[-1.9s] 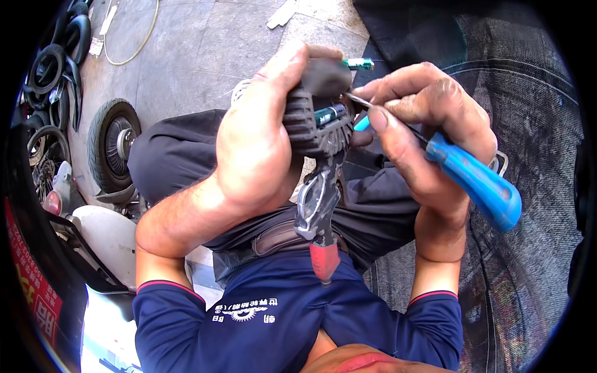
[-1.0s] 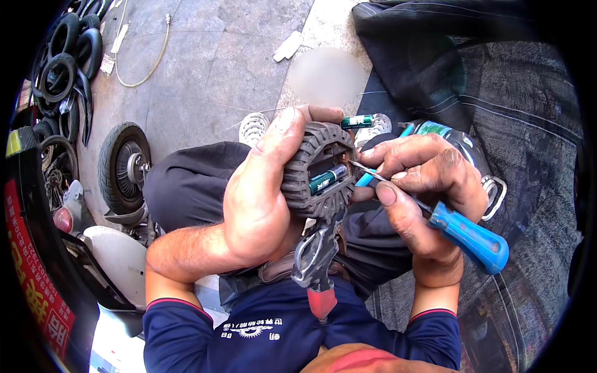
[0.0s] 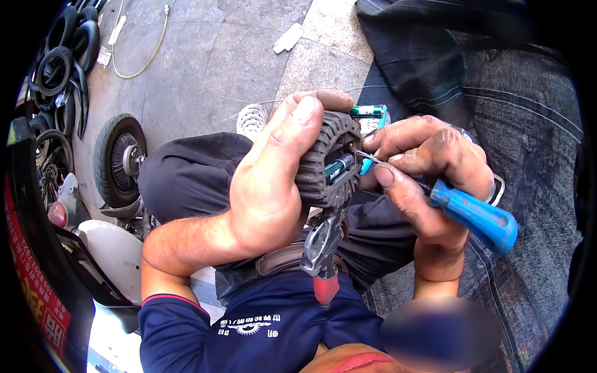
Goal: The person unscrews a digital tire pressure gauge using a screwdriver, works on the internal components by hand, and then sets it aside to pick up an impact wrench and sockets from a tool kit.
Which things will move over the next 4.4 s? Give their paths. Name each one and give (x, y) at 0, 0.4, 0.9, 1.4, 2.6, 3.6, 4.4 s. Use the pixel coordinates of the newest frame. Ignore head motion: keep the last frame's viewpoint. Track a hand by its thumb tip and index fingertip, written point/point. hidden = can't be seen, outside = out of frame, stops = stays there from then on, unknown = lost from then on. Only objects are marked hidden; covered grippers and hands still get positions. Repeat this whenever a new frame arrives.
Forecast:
blue-handled screwdriver: (446, 200) (443, 202) (442, 208) (439, 205) (434, 108) (401, 213) (471, 209)
green and silver AAA battery: (366, 112) (363, 106) (371, 122) (366, 111) (386, 114) (333, 162) (327, 155)
left hand: (288, 92)/(345, 100) (292, 95)/(344, 97) (318, 110)/(357, 114) (298, 102)/(347, 102) (294, 94)/(362, 104) (293, 89)/(356, 88) (269, 99)/(344, 99)
right hand: (381, 170)/(401, 165) (379, 167)/(397, 165) (387, 179)/(403, 174) (379, 173)/(396, 171) (379, 128)/(387, 103) (359, 177)/(369, 154) (409, 218)/(407, 182)

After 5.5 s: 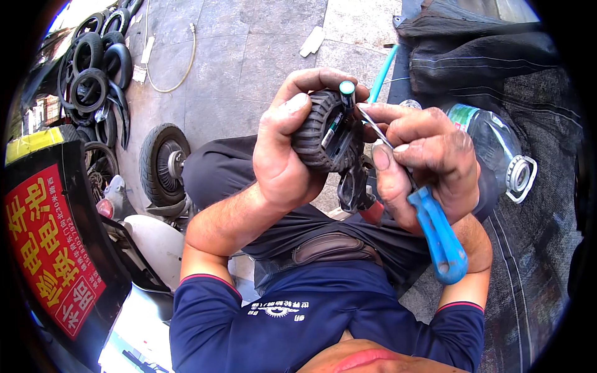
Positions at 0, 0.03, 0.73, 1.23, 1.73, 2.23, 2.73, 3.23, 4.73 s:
black rubber-cased tire pressure gauge with blue hose: (328, 132) (328, 133) (329, 132) (323, 128) (352, 159) (351, 169) (345, 168) (349, 168) (344, 171)
blue-handled screwdriver: (425, 207) (425, 204) (459, 197) (429, 185) (487, 203) (457, 220) (463, 224) (465, 217) (463, 209)
green and silver AAA battery: (347, 95) (348, 94) (349, 121) (345, 116) (349, 119) (355, 125) (342, 127) (346, 123) (338, 124)
left hand: (276, 100)/(335, 77) (279, 99)/(338, 76) (365, 140)/(367, 114) (357, 137)/(367, 107) (320, 110)/(361, 118) (316, 120)/(363, 118) (312, 120)/(355, 119) (320, 109)/(358, 114) (315, 94)/(351, 123)
right hand: (378, 153)/(399, 152) (379, 151)/(400, 150) (410, 172)/(428, 149) (369, 154)/(393, 114) (434, 194)/(416, 127) (398, 186)/(410, 169) (396, 185)/(414, 179) (398, 171)/(415, 164) (386, 177)/(392, 161)

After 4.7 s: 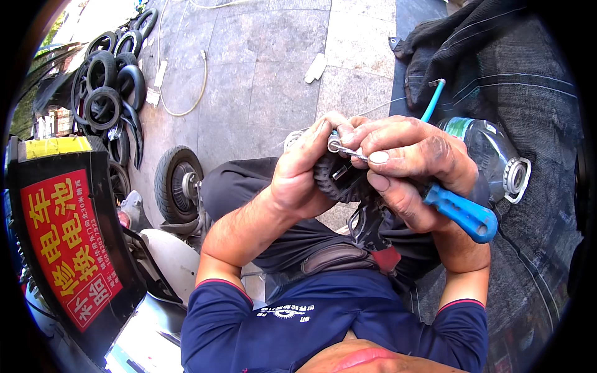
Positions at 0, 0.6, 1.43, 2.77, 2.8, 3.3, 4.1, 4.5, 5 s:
black rubber-cased tire pressure gauge with blue hose: (340, 179) (339, 182) (341, 179) (342, 179) (341, 179) (339, 183) (317, 148) (306, 156) (303, 161)
blue-handled screwdriver: (436, 198) (436, 201) (438, 197) (440, 196) (439, 196) (435, 197) (424, 175) (389, 213) (385, 228)
green and silver AAA battery: (334, 142) (332, 147) (335, 145) (335, 145) (335, 146) (331, 145) (300, 98) (289, 123) (272, 128)
left hand: (316, 120)/(344, 141) (316, 120)/(345, 143) (317, 118)/(347, 141) (315, 116)/(345, 145) (316, 116)/(346, 146) (313, 115)/(343, 146) (268, 98)/(312, 115) (261, 108)/(301, 138) (255, 112)/(291, 143)
right hand: (371, 179)/(372, 164) (373, 181)/(371, 168) (373, 181)/(377, 167) (375, 177)/(376, 163) (375, 176)/(377, 161) (370, 180)/(374, 165) (376, 162)/(376, 150) (342, 191)/(336, 179) (335, 201)/(332, 193)

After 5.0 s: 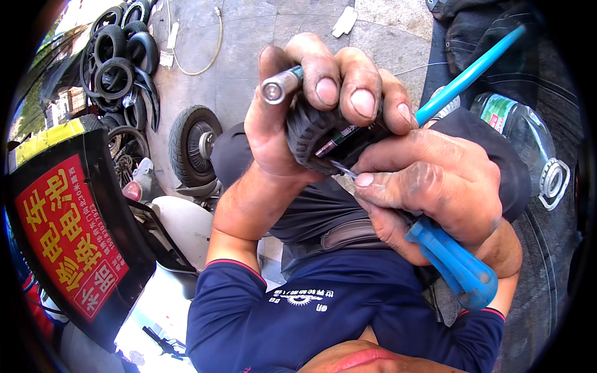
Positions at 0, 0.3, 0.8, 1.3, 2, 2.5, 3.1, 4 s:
black rubber-cased tire pressure gauge with blue hose: (331, 137) (319, 142) (301, 163) (314, 150) (275, 133) (288, 165) (278, 169) (284, 162)
blue-handled screwdriver: (431, 240) (428, 248) (419, 259) (405, 286) (400, 283) (398, 274) (408, 262) (411, 259)
green and silver AAA battery: (283, 85) (259, 94) (234, 126) (190, 163) (167, 177) (184, 158) (207, 137) (209, 124)
left hand: (257, 62)/(313, 109) (245, 68)/(293, 125) (222, 88)/(269, 146) (191, 116)/(235, 195) (169, 135)/(210, 200) (179, 117)/(218, 177) (201, 89)/(233, 153) (200, 73)/(233, 138)
right hand: (371, 188)/(370, 185) (364, 192)/(366, 195) (355, 213)/(358, 207) (342, 223)/(334, 219) (327, 226)/(319, 220) (329, 220)/(324, 206) (345, 192)/(340, 196) (343, 191)/(342, 195)

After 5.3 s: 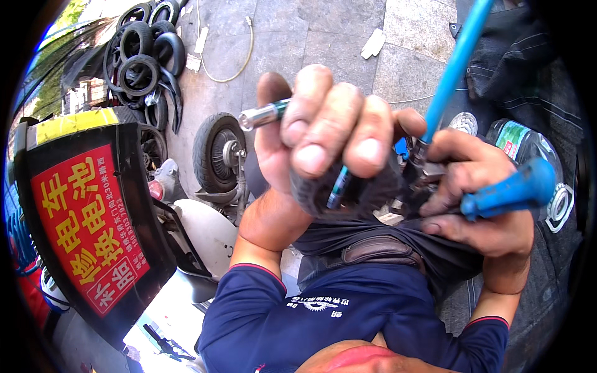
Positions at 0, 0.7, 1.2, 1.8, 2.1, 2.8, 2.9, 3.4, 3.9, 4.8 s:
black rubber-cased tire pressure gauge with blue hose: (345, 185) (404, 130) (365, 137) (360, 132) (361, 134) (360, 133) (356, 139) (364, 127) (364, 133) (373, 126)
blue-handled screwdriver: (494, 196) (568, 163) (480, 192) (477, 185) (473, 190) (470, 189) (470, 195) (471, 176) (477, 186) (482, 175)
green and silver AAA battery: (265, 114) (383, 81) (302, 113) (303, 99) (301, 106) (303, 108) (295, 114) (310, 84) (305, 95) (319, 86)
left hand: (282, 79)/(286, 143) (357, 83)/(396, 92) (269, 117)/(333, 110) (270, 105)/(327, 96) (265, 110)/(325, 101) (269, 120)/(329, 105) (265, 120)/(327, 107) (273, 95)/(351, 65) (265, 103)/(343, 74) (289, 95)/(350, 86)
right hand: (432, 244)/(438, 211) (533, 146)/(527, 118) (428, 178)/(446, 158) (419, 163)/(437, 152) (418, 170)/(434, 154) (413, 165)/(433, 158) (414, 173)/(433, 165) (416, 162)/(433, 152) (420, 165)/(440, 154) (423, 163)/(441, 154)

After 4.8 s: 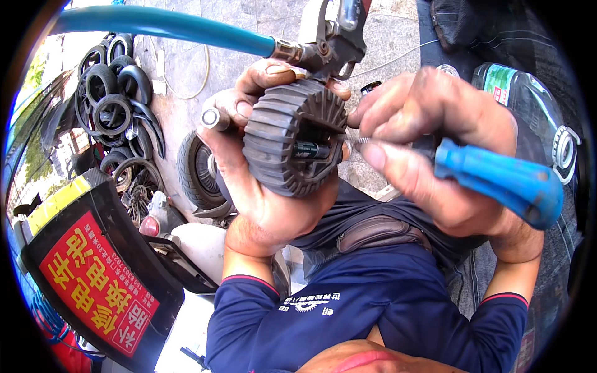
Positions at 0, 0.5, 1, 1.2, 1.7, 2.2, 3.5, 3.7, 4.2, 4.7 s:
black rubber-cased tire pressure gauge with blue hose: (295, 138) (315, 120) (331, 121) (337, 117) (377, 137) (345, 110) (331, 118) (329, 125) (336, 138) (327, 83)
blue-handled screwdriver: (459, 163) (461, 189) (470, 91) (546, 95) (474, 84) (518, 127) (433, 180) (435, 170) (428, 163) (436, 100)
green and silver AAA battery: (215, 118) (265, 70) (292, 68) (300, 62) (357, 75) (397, 101) (350, 118) (350, 123) (348, 133) (337, 71)
left hand: (194, 137)/(245, 106) (247, 88)/(293, 68) (265, 95)/(318, 72) (275, 74)/(344, 58) (309, 67)/(370, 68) (265, 55)/(353, 51) (244, 61)/(340, 54) (231, 76)/(330, 57) (241, 95)/(347, 69) (250, 43)/(336, 30)
right hand: (374, 162)/(395, 146) (380, 147)/(393, 135) (394, 106)/(404, 77) (421, 91)/(439, 60) (393, 89)/(410, 51) (410, 107)/(446, 47) (377, 157)/(408, 137) (379, 156)/(416, 127) (379, 155)/(393, 99) (397, 117)/(411, 57)

